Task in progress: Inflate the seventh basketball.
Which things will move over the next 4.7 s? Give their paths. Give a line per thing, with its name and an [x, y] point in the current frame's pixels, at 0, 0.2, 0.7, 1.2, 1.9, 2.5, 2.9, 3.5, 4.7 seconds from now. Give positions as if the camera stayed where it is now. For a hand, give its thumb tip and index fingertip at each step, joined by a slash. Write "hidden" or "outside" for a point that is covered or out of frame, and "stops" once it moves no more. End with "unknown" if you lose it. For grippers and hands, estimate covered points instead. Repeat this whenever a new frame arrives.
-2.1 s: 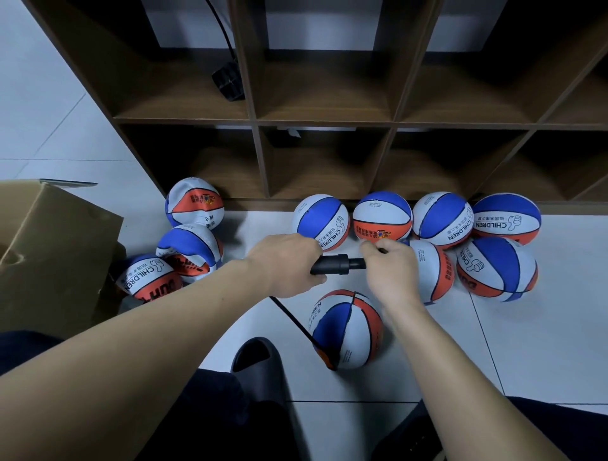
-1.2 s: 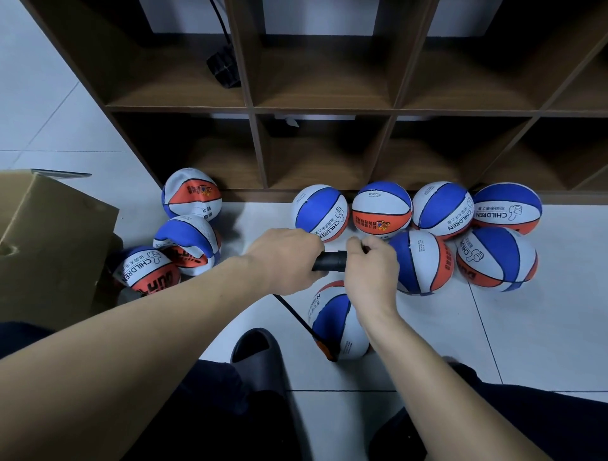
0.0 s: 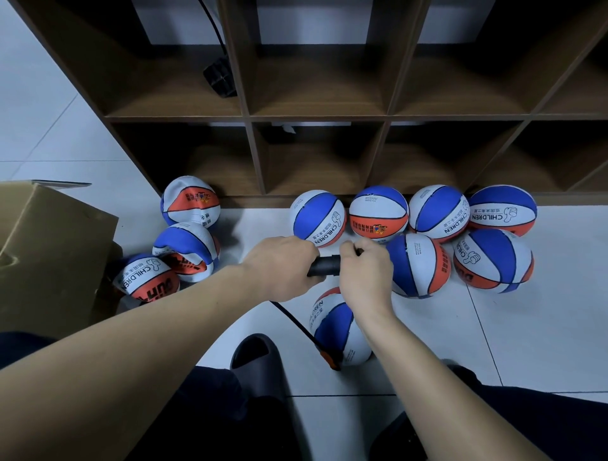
black hand pump with hose: [319, 266] [321, 262] [300, 255] [319, 266] [303, 257] [319, 267] [308, 251] [320, 264] [320, 264]
left hand: [323, 269]/[304, 270] [323, 269]/[305, 268] [304, 257]/[288, 259] [320, 270]/[303, 271] [305, 259]/[293, 261] [321, 270]/[305, 272] [311, 257]/[298, 256] [323, 267]/[307, 267] [321, 268]/[306, 267]
right hand: [350, 243]/[350, 264] [352, 238]/[357, 259] [389, 236]/[399, 253] [351, 243]/[353, 264] [390, 236]/[392, 256] [346, 244]/[350, 266] [397, 229]/[400, 247] [358, 241]/[357, 260] [354, 238]/[353, 259]

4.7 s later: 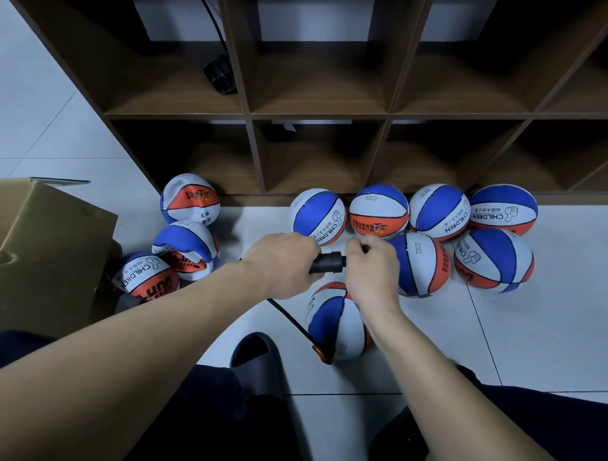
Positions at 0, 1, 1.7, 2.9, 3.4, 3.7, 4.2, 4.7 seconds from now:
left hand: [321, 267]/[306, 266] [318, 260]/[305, 260] [314, 262]/[299, 259] [316, 267]/[303, 265] [312, 259]/[300, 258] [319, 262]/[305, 263] [323, 266]/[308, 263] [319, 263]/[300, 264]
right hand: [354, 238]/[353, 258] [374, 229]/[375, 252] [378, 224]/[383, 248] [353, 238]/[360, 258] [389, 233]/[393, 252] [358, 234]/[356, 256] [368, 224]/[372, 248] [380, 230]/[383, 252]

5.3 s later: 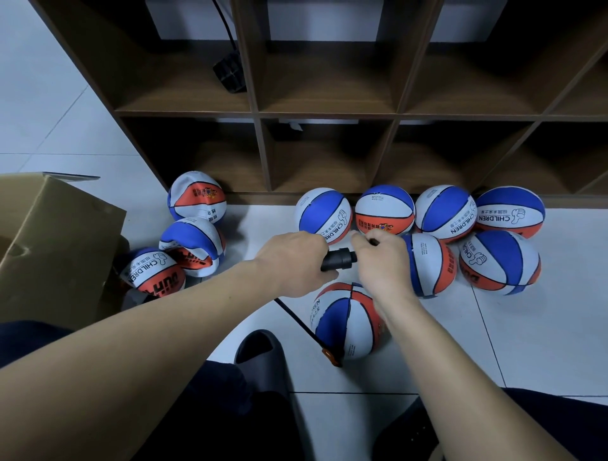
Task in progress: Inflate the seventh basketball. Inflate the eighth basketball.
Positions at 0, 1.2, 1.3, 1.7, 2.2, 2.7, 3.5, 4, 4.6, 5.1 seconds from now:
black hand pump with hose: [331, 260] [328, 261] [325, 259] [313, 255] [323, 256] [319, 257] [288, 259] [313, 279] [314, 274] [292, 240]
blue, white and orange basketball: [347, 321] [347, 321] [347, 321] [347, 321] [347, 321] [347, 321] [343, 302] [339, 294] [340, 291] [346, 288]
left hand: [334, 267]/[312, 265] [332, 269]/[310, 268] [329, 268]/[309, 267] [317, 264]/[299, 264] [327, 262]/[307, 263] [324, 263]/[307, 263] [291, 273]/[274, 271] [326, 294]/[305, 297] [312, 294]/[305, 293] [296, 262]/[284, 260]
right hand: [356, 232]/[361, 254] [347, 233]/[349, 253] [351, 231]/[356, 252] [394, 222]/[395, 244] [359, 225]/[357, 250] [347, 218]/[345, 241] [337, 320]/[340, 270] [324, 293]/[338, 260] [309, 320]/[330, 265] [326, 313]/[347, 252]

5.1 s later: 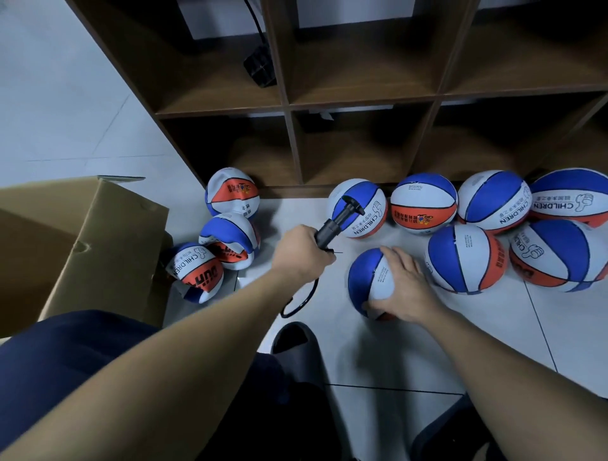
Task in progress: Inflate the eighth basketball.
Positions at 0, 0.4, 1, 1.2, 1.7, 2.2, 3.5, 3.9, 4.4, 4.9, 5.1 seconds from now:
black hand pump with hose: [325, 234] [276, 192] [196, 164] [194, 165] [144, 184] [133, 195] [313, 185] [359, 196] [354, 204] [344, 212] [342, 211]
blue, white and orange basketball: [382, 283] [348, 281] [278, 204] [286, 204] stops
crumpled blue, white and orange basketball: [195, 272] [195, 272] [195, 272] [195, 272] [195, 272] [195, 275] [364, 257] [399, 259] [388, 262] [371, 289] [378, 281]
left hand: [330, 256]/[317, 255] [281, 220]/[265, 214] [214, 187]/[203, 185] [212, 187]/[204, 184] [165, 207]/[157, 203] [147, 221]/[139, 218] [324, 211]/[312, 206] [375, 225]/[362, 218] [363, 227]/[353, 222] [358, 234]/[354, 230] [356, 233]/[349, 231]
right hand: [361, 308]/[382, 245] [331, 311]/[345, 242] [268, 225]/[286, 175] [278, 216]/[295, 177] [218, 252]/[219, 232] [177, 295]/[194, 259] [368, 261]/[375, 243] [398, 259]/[414, 242] [387, 263]/[402, 246] [359, 262]/[381, 266] [358, 260]/[388, 264]

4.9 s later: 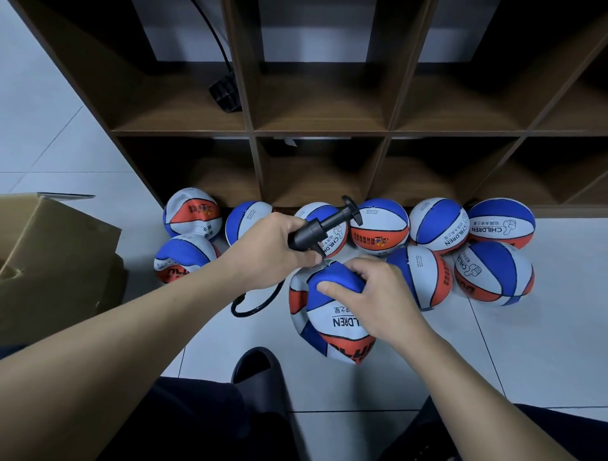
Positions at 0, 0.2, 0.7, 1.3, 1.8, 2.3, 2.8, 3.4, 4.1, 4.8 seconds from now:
black hand pump with hose: [306, 236] [304, 235] [314, 246] [294, 245] [293, 256] [314, 273] [296, 279] [311, 284] [309, 279] [304, 272]
crumpled blue, white and orange basketball: [333, 310] [339, 302] [342, 292] [327, 300] [325, 311] [318, 305] stops
left hand: [319, 256]/[315, 252] [318, 255]/[311, 254] [320, 272]/[318, 266] [303, 259]/[295, 258] [297, 267]/[281, 268] [316, 284]/[306, 281] [300, 290]/[283, 291] [312, 286]/[296, 288] [308, 282]/[289, 282] [300, 277]/[283, 278]
right hand: [320, 284]/[342, 287] [320, 282]/[348, 285] [322, 280]/[346, 283] [323, 299]/[332, 294] [330, 305]/[330, 297] [338, 244]/[341, 270] [382, 246]/[395, 271] [342, 262]/[350, 286] [371, 259]/[385, 281] [387, 255]/[396, 275]

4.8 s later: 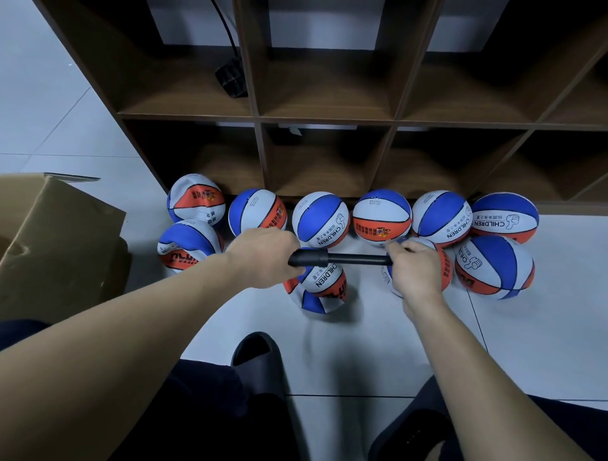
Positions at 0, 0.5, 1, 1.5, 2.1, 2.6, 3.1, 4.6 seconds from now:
black hand pump with hose: [306, 258] [315, 264] [319, 265] [313, 262] [323, 266] [317, 264] [323, 269] [318, 259]
left hand: [302, 263]/[284, 263] [311, 267]/[294, 268] [314, 273]/[300, 272] [309, 267]/[291, 267] [324, 277]/[305, 274] [316, 272]/[298, 271] [325, 277]/[305, 273] [313, 266]/[298, 265]
right hand: [388, 244]/[396, 264] [363, 251]/[369, 267] [361, 249]/[367, 265] [374, 249]/[384, 263] [355, 247]/[362, 264] [380, 251]/[392, 262] [350, 252]/[356, 268] [399, 245]/[419, 257]

